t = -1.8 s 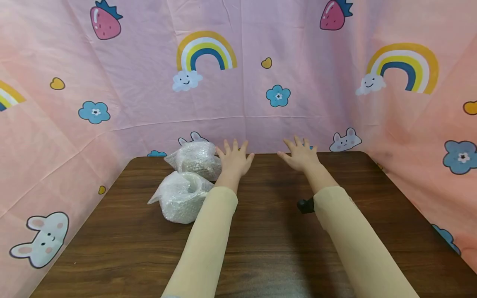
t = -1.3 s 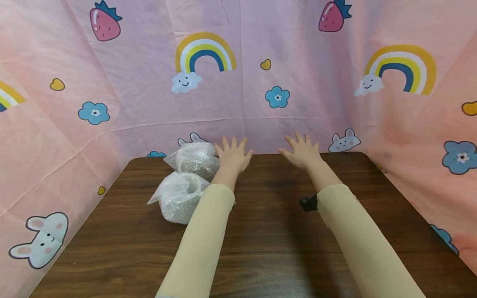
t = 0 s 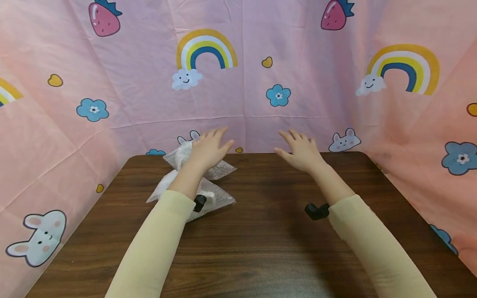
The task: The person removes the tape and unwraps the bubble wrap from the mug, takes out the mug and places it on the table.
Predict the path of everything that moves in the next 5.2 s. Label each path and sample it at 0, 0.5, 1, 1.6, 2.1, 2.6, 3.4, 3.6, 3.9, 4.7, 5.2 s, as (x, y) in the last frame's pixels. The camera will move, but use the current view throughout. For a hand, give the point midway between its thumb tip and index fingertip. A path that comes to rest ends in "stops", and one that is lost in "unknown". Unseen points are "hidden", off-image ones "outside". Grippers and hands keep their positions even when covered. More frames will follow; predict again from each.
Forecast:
bubble wrap sheet: (195, 195) (195, 195) (195, 195) (195, 195) (195, 195) (195, 195) (184, 196) stops
left hand: (223, 133) (210, 133) (192, 142) (164, 155) (154, 164) (151, 172) (156, 183) (157, 187) (157, 189) (159, 190) (163, 190)
right hand: (269, 140) (254, 149) (239, 162) (220, 178) (211, 187) (206, 192) (203, 194) stops

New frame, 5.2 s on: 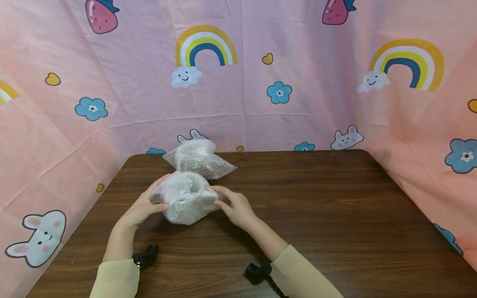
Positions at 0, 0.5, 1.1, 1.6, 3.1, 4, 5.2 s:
bubble wrap sheet: (187, 198) (191, 197) (195, 193) (203, 190) (239, 184) (262, 183) (269, 187)
white ceramic mug: (189, 195) (193, 194) (198, 190) (205, 187) (240, 181) (262, 181) (269, 185)
left hand: (163, 189) (167, 187) (172, 184) (178, 181) (216, 175) (241, 173) (249, 178)
right hand: (205, 195) (208, 194) (214, 190) (222, 187) (258, 181) (280, 181) (288, 185)

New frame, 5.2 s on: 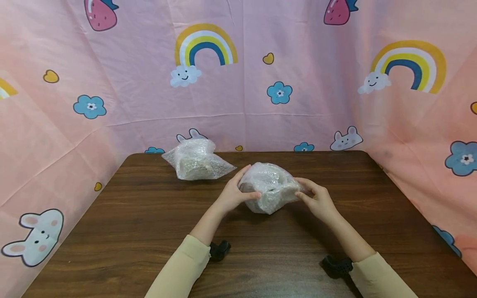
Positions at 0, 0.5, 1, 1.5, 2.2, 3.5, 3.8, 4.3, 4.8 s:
right hand: (287, 186) (287, 186) (287, 186) (288, 185) (279, 185) (274, 188) (274, 188) stops

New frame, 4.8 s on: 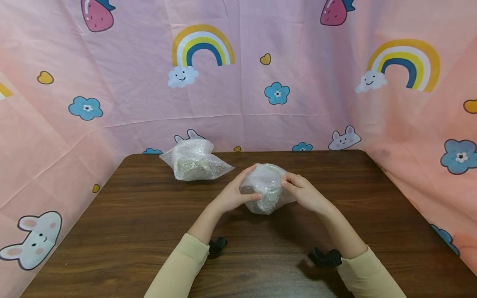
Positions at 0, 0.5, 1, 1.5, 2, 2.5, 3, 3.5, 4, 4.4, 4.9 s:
bubble wrap sheet: (265, 189) (266, 189) (265, 188) (265, 187) (260, 186) (256, 185) (256, 185) (257, 185) (258, 185) stops
left hand: (251, 179) (250, 179) (249, 178) (241, 170) (227, 167) (215, 168) (214, 171) (216, 168) (203, 161) (228, 168) (255, 186)
right hand: (275, 185) (275, 182) (275, 181) (272, 187) (272, 188) (272, 188) (272, 188) (273, 186) (282, 175) stops

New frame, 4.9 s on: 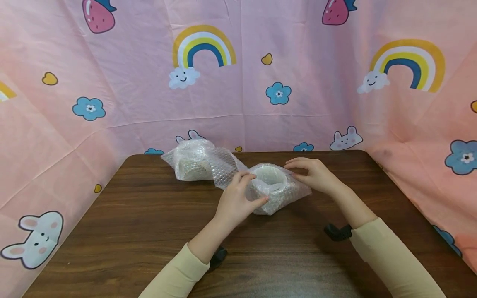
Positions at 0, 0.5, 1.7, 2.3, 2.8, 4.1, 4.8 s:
bubble wrap sheet: (262, 185) (264, 186) (264, 185) (266, 183) (270, 178) (275, 179) (275, 178)
right hand: (281, 172) (278, 173) (279, 166) (284, 159) (295, 164) (299, 176) (301, 169)

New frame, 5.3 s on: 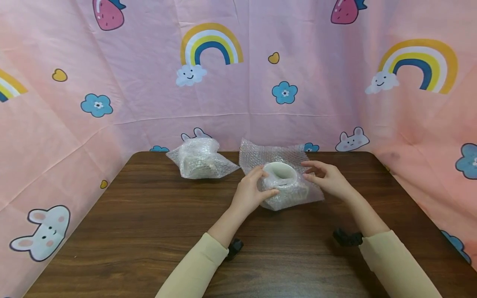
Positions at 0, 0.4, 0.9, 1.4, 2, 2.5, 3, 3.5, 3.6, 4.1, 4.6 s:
left hand: (266, 185) (267, 183) (267, 183) (267, 182) (266, 179) (264, 178) (258, 174) (249, 175) (247, 175) (236, 172) (233, 173)
right hand: (295, 170) (290, 175) (287, 178) stops

